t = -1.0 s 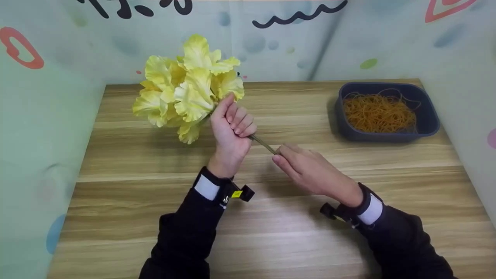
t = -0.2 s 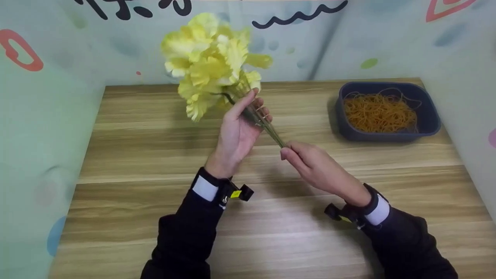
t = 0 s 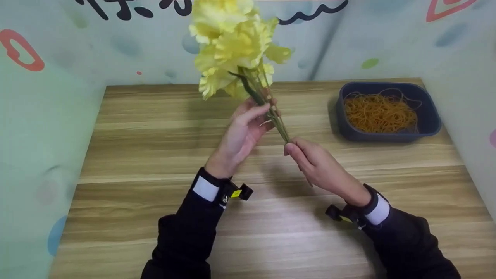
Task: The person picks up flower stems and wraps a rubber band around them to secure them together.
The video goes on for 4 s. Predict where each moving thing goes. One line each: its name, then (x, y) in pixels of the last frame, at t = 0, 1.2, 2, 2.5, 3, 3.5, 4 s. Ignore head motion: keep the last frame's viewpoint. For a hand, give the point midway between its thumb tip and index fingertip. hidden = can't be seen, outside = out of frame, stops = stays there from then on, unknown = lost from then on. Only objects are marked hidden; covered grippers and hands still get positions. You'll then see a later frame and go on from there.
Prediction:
bunch of yellow flowers: (252, 81) (273, 110) (272, 116) stops
left hand: (268, 94) (277, 124) (273, 128) (272, 130) (272, 129) (274, 130) (275, 127)
right hand: (285, 146) (272, 164) (274, 173) (275, 175) (276, 175) (280, 176) (283, 167)

